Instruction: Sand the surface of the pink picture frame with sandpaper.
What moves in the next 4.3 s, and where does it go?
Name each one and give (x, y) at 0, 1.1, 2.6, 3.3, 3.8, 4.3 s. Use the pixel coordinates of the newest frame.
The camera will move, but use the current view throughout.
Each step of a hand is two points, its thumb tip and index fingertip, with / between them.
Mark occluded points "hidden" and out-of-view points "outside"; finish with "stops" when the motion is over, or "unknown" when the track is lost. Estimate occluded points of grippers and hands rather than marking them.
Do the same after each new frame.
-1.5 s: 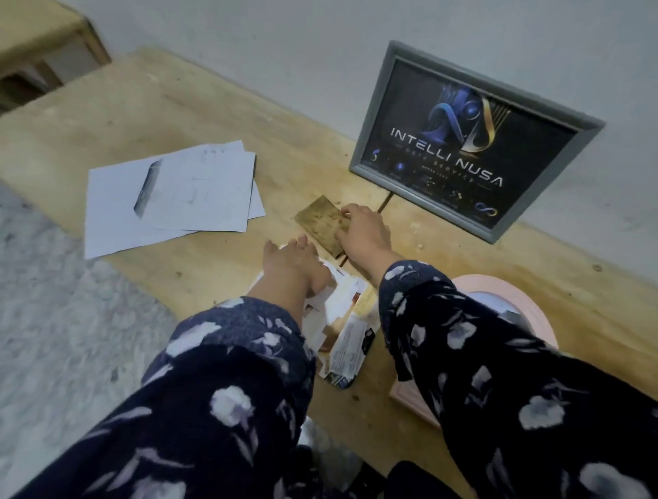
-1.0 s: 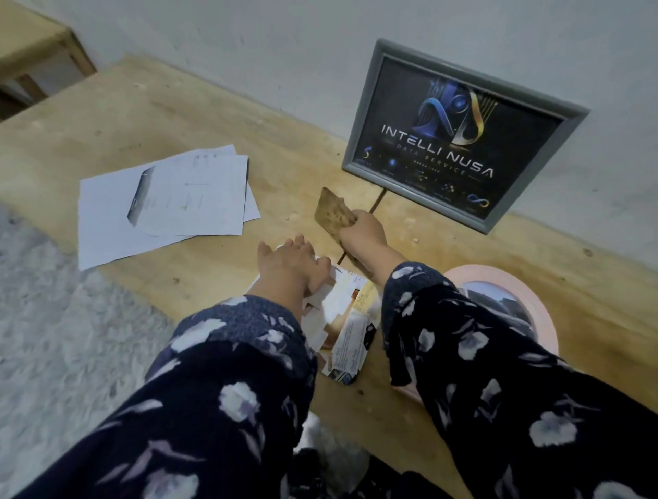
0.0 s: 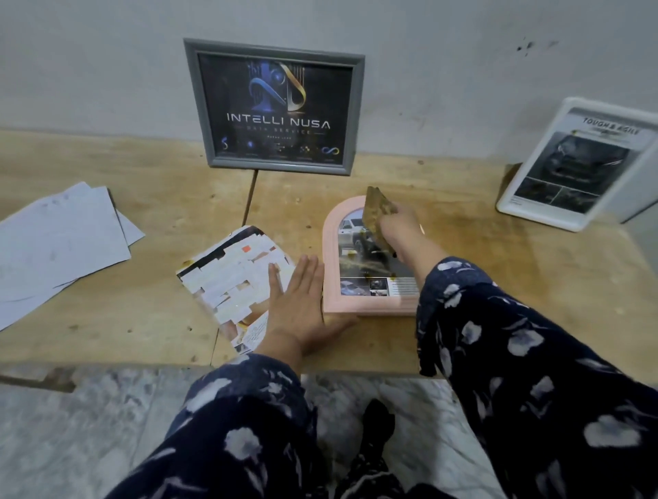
brown sandpaper piece: (377, 215) (329, 281) (404, 217) (428, 301) (367, 300) (370, 203)
left hand: (358, 310)/(320, 254) (343, 296)/(302, 244) (375, 300)/(327, 255) (375, 303)/(327, 258) (371, 305)/(325, 257) (375, 300)/(340, 258)
right hand: (374, 203)/(365, 214) (334, 289)/(321, 275) (420, 224)/(401, 209) (451, 305)/(430, 295) (385, 306)/(372, 285) (381, 208)/(372, 200)

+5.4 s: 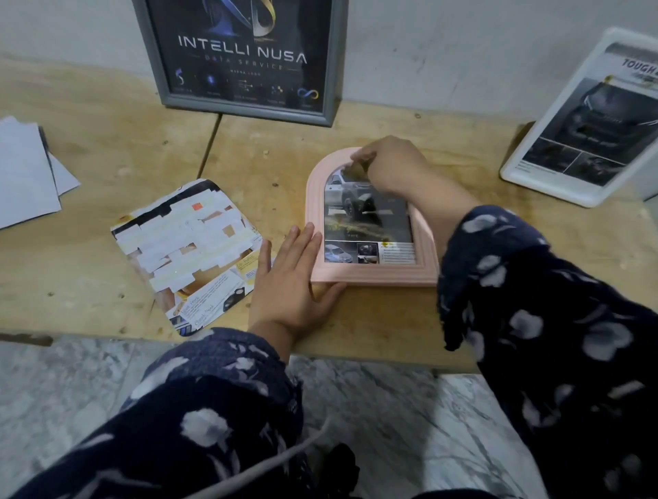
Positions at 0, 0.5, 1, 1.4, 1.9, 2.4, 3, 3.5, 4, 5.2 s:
brown sandpaper piece: (362, 162) (350, 204) (378, 208) (377, 191) (381, 245) (402, 197) (401, 189) (402, 247) (350, 243) (404, 178)
pink arched picture frame: (370, 218) (370, 218) (370, 218) (370, 218) (370, 218) (370, 218) (370, 218) (370, 218) (370, 218) (335, 196)
left hand: (345, 277)/(316, 227) (341, 273)/(318, 225) (343, 274)/(318, 226) (344, 275)/(317, 229) (342, 276)/(318, 228) (343, 275)/(319, 228) (345, 275)/(317, 227) (343, 276)/(317, 229) (344, 279)/(316, 235) (267, 193)/(264, 204)
right hand: (379, 167)/(356, 156) (350, 230)/(333, 205) (392, 205)/(360, 212) (396, 208)/(372, 195) (394, 276)/(384, 264) (426, 201)/(402, 170) (403, 195)/(396, 196) (411, 239)/(400, 241) (358, 232)/(345, 230) (404, 164)/(392, 151)

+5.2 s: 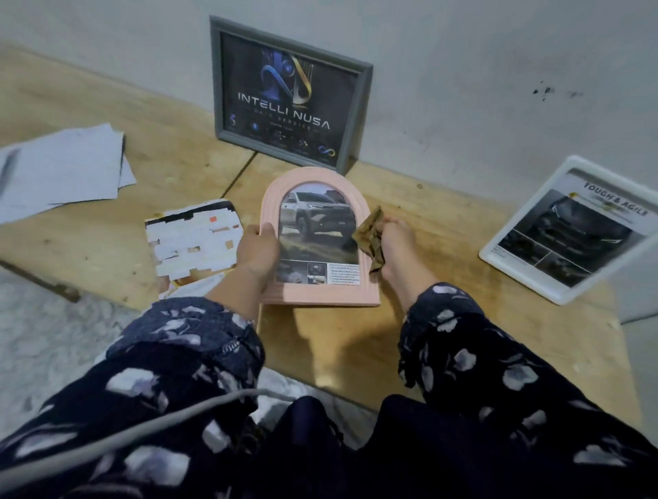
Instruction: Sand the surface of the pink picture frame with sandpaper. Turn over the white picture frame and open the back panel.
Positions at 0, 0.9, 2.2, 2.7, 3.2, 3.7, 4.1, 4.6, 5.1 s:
brown sandpaper piece: (370, 238) (196, 155) (206, 176) stops
pink arched picture frame: (318, 238) (67, 159) (414, 154) (420, 160) (430, 154) stops
white picture frame: (572, 230) (572, 230) (572, 230) (572, 230) (576, 235) (563, 237) (536, 222) (403, 209) (374, 264)
car advert paper (Tough & Agile): (573, 230) (573, 230) (573, 230) (573, 230) (577, 234) (564, 237) (537, 222) (402, 211) hidden
left hand: (263, 223)/(262, 230) outside (363, 137)/(364, 141) (375, 149)/(372, 140) (459, 163)/(460, 147) (527, 203)/(527, 200) (490, 210)/(495, 214) (354, 158)/(360, 163) (318, 230)/(319, 238)
right hand: (379, 226)/(373, 213) (203, 161)/(199, 154) (479, 168)/(474, 149) (473, 175)/(473, 159) (514, 234)/(516, 219) (621, 280)/(630, 268) (616, 252)/(607, 240) (453, 211)/(442, 185) (376, 298)/(376, 280)

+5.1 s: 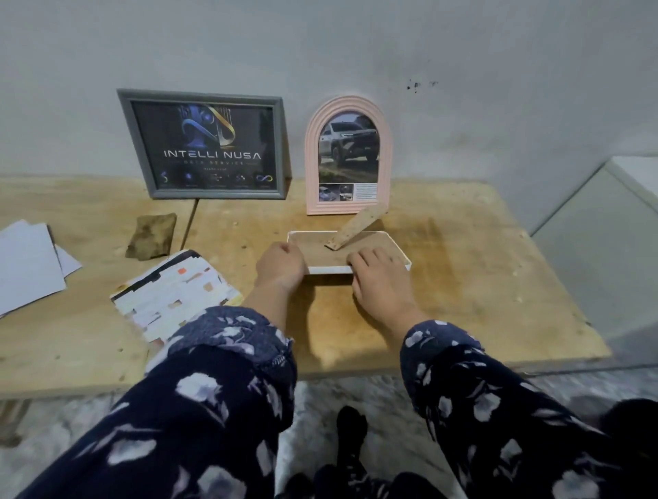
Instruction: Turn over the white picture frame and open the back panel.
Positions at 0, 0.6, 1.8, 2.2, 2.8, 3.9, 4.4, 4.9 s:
white picture frame: (344, 253) (343, 267) (344, 268) (346, 267) (346, 267) (345, 266) (344, 266) (338, 267)
brown back panel with stand: (344, 249) (342, 267) (343, 269) (344, 270) (344, 270) (344, 268) (343, 268) (337, 270)
left hand: (289, 240)/(291, 249) (306, 273)/(295, 257) (323, 226)/(291, 245) (306, 226)/(281, 231) (304, 227)/(280, 232) (313, 218)/(294, 232) (309, 221)/(293, 236) (305, 225)/(289, 239)
right hand: (359, 277)/(353, 263) (373, 283)/(389, 257) (375, 303)/(374, 240) (375, 303)/(375, 240) (375, 303)/(374, 240) (375, 303)/(375, 240) (375, 304)/(375, 241) (334, 241)/(332, 226)

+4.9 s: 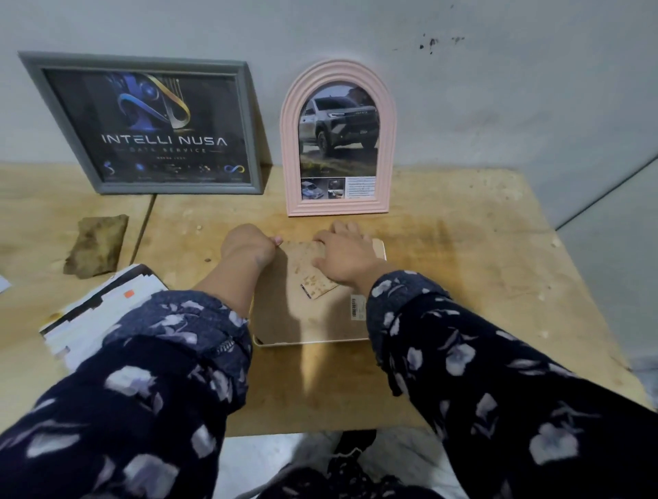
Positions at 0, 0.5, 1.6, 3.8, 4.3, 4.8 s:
white picture frame: (317, 293) (315, 293) (318, 293) (313, 300) (330, 327) (330, 327)
brown back panel with stand: (317, 292) (312, 291) (314, 288) (221, 308) (339, 313) (498, 277)
left hand: (279, 236)/(259, 252) (296, 245)/(284, 233) (292, 256)/(282, 237) (156, 270)/(137, 266) (278, 267)/(258, 262) (440, 269)/(423, 257)
right hand: (313, 258)/(313, 236) (310, 260)/(320, 244) (312, 256)/(320, 241) (346, 283)/(354, 251) (414, 294)/(404, 283) (538, 299)/(536, 266)

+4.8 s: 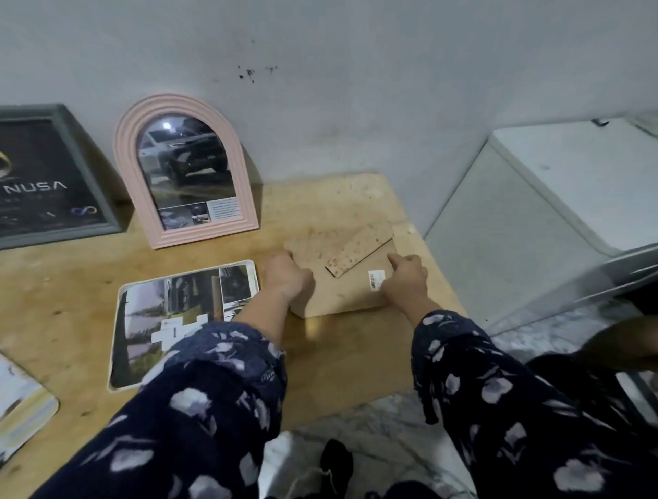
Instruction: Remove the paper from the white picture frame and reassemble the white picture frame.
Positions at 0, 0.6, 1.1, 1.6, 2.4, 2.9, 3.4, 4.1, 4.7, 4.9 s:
white picture frame: (185, 323) (188, 320) (190, 323) (187, 323) (196, 320) (190, 306) stops
car advert paper (Tough & Agile): (183, 319) (183, 319) (183, 319) (182, 325) (185, 322) (182, 321) (28, 292) outside outside outside
left hand: (307, 272)/(295, 264) (255, 265)/(250, 256) (160, 328)/(141, 307) (161, 333)/(137, 305) (163, 334)/(139, 309) (170, 331)/(120, 293) outside outside outside outside
right hand: (394, 282)/(392, 253) (335, 274)/(319, 264) (218, 314)/(225, 265) (232, 318)/(232, 260) (221, 310)/(231, 255) (232, 297)/(202, 274) (109, 265)/(123, 200) outside outside outside

